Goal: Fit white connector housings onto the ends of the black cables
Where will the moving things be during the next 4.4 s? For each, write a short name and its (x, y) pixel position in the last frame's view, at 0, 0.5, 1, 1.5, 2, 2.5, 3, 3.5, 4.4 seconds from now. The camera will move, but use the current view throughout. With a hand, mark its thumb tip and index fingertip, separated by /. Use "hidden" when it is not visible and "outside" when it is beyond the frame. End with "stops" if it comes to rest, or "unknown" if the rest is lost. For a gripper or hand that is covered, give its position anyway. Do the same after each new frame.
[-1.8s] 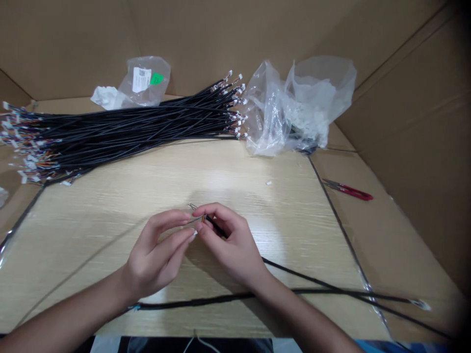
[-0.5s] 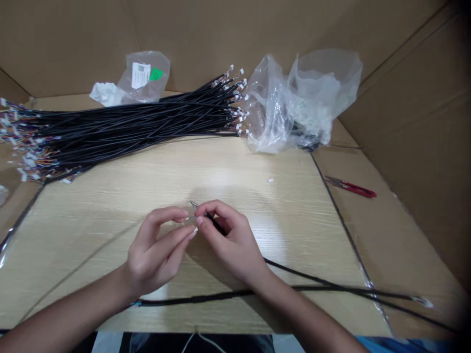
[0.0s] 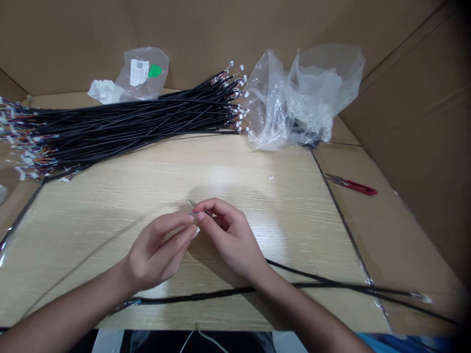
black cable with colored wire ends: (294, 272) (295, 274) (296, 275) (298, 277) (293, 273) (289, 271) (284, 267) (282, 266) (285, 271)
small white connector housing: (197, 229) (195, 229) (190, 219) (190, 219) (186, 220) stops
left hand: (191, 232)/(196, 229) (188, 228)/(195, 227) (189, 218)/(190, 221) (189, 219)/(194, 227) (188, 215)/(183, 236) (188, 217)/(183, 236) (188, 216)/(190, 231) (190, 218)/(195, 230) (187, 217)/(190, 230)
right hand: (195, 213)/(192, 213) (192, 218)/(189, 221) (194, 214)/(196, 219) (195, 216)/(196, 221) (203, 221)/(194, 223) (204, 222)/(195, 224) (201, 223)/(193, 227) (200, 224)/(190, 225) (203, 218)/(199, 215)

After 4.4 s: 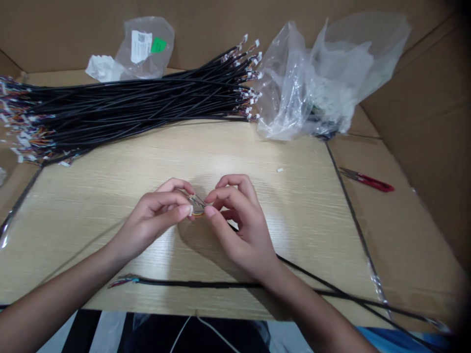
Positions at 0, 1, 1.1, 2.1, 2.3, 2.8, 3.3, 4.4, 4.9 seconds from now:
black cable with colored wire ends: (297, 268) (309, 278) (310, 278) (319, 279) (318, 277) (315, 274) (305, 269) (301, 267) (301, 267)
small white connector housing: (191, 210) (196, 220) (196, 219) (188, 221) (188, 223) (189, 226) (191, 222) (190, 213) (192, 215)
left hand: (192, 206)/(194, 220) (188, 219)/(197, 223) (189, 219)/(197, 223) (188, 216)/(186, 233) (187, 218)/(186, 233) (189, 222)/(188, 235) (191, 220)/(189, 232) (192, 212)/(192, 224) (195, 212)/(196, 226)
right hand: (208, 208)/(205, 205) (211, 200)/(205, 203) (210, 201)/(206, 204) (198, 231)/(203, 234) (196, 233)/(202, 236) (196, 232)/(202, 236) (192, 228)/(195, 235) (200, 218)/(196, 218) (202, 219)/(197, 222)

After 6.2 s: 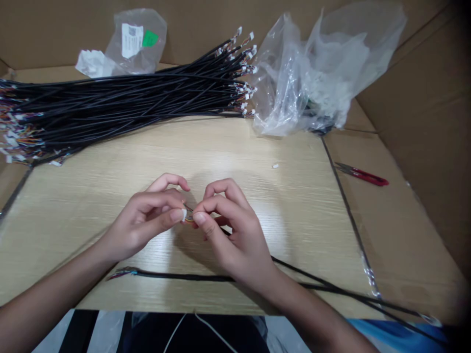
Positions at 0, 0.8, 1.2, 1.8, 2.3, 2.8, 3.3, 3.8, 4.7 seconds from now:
black cable with colored wire ends: (294, 269) (294, 267) (293, 267) (301, 274) (322, 293) (325, 297) (338, 308) (308, 276) (306, 267)
small white connector housing: (184, 214) (186, 215) (187, 214) (189, 220) (189, 223) (188, 220) (190, 224) (181, 220) (180, 224)
left hand: (186, 213)/(189, 224) (189, 214)/(192, 222) (187, 213)/(191, 219) (181, 221)/(190, 222) (181, 223)/(191, 225) (178, 221)/(190, 223) (182, 225)/(194, 225) (181, 218)/(183, 232) (180, 222)/(179, 235)
right hand: (195, 212)/(192, 222) (195, 214)/(192, 221) (195, 211)/(192, 217) (196, 207)/(194, 199) (191, 208)/(191, 214) (190, 207)/(193, 213) (194, 202)/(198, 215) (198, 220)/(195, 224) (205, 227)/(194, 233)

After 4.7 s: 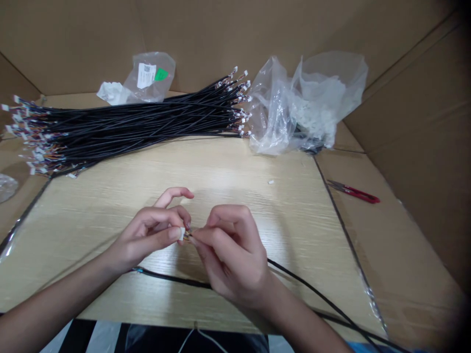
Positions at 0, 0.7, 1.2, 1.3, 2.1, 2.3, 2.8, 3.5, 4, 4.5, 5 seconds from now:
black cable with colored wire ends: (291, 275) (287, 273) (287, 277) (287, 277) (287, 284) (289, 288) (294, 292) (292, 292) (293, 282) (295, 280) (299, 282)
left hand: (181, 231)/(180, 244) (184, 232)/(180, 246) (185, 232)/(183, 244) (186, 232)/(183, 244) (184, 229)/(186, 237) (180, 231)/(186, 234) (181, 225)/(185, 232) (185, 224)/(189, 234) (187, 229)/(187, 242) (191, 232)/(188, 245) (193, 236)/(189, 250)
right hand: (204, 237)/(194, 241) (201, 236)/(192, 241) (201, 235)/(196, 240) (201, 235)/(196, 241) (194, 230)/(192, 235) (190, 230)/(192, 235) (198, 219)/(197, 208) (192, 223)/(193, 228) (194, 233)/(193, 243) (195, 238)/(196, 248) (194, 240)/(197, 251)

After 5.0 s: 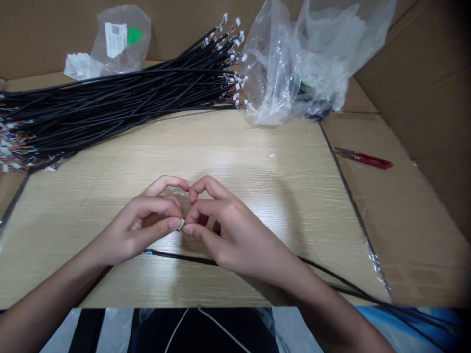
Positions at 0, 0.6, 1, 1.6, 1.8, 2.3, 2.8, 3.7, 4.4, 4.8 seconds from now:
black cable with colored wire ends: (303, 261) (295, 263) (288, 255) (282, 253) (286, 258) (280, 256) (276, 254) (272, 261) (288, 275) (308, 290)
small white connector housing: (181, 224) (176, 218) (175, 219) (176, 222) (175, 220) (175, 219) (175, 219) (172, 220) (178, 210) (178, 211)
left hand: (184, 221)/(182, 236) (178, 213)/(181, 227) (175, 214)/(174, 231) (179, 217)/(178, 232) (177, 215)/(174, 232) (176, 215)/(174, 231) (177, 215)/(170, 232) (175, 215)/(179, 230) (178, 208)/(179, 221) (179, 211)/(180, 224)
right hand: (186, 225)/(189, 236) (185, 217)/(186, 226) (186, 220)/(182, 226) (182, 220)/(173, 220) (184, 220)/(179, 223) (188, 216)/(180, 221) (187, 215)/(179, 218) (189, 222)/(168, 217) (189, 211)/(182, 213) (182, 211)/(180, 216)

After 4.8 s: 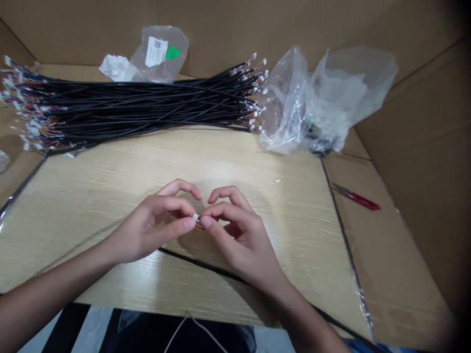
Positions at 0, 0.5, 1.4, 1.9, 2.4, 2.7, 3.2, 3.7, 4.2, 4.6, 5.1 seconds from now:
black cable with colored wire ends: (316, 309) (298, 293) (292, 287) (294, 290) (325, 314) (326, 314) (329, 316) (325, 309) (329, 311) (323, 303) (338, 316)
small white connector housing: (195, 218) (195, 221) (196, 218) (194, 216) (195, 221) (195, 222) (195, 224) (195, 226) (197, 234) (197, 230) (195, 226)
left hand: (198, 219)/(194, 231) (197, 222)/(196, 233) (197, 219)/(190, 231) (197, 216)/(192, 229) (197, 224)/(190, 235) (196, 225)/(188, 236) (197, 225)/(188, 238) (195, 226)/(191, 235) (190, 233)/(205, 236) (191, 232)/(205, 234) (190, 228)/(198, 231)
right hand: (202, 219)/(197, 224) (205, 225)/(201, 230) (209, 224)/(200, 223) (208, 223)/(199, 225) (197, 219)/(198, 235) (191, 227)/(198, 232) (195, 229)/(199, 232) (203, 218)/(201, 230) (207, 217)/(208, 229) (205, 229)/(205, 231) (201, 220)/(204, 232)

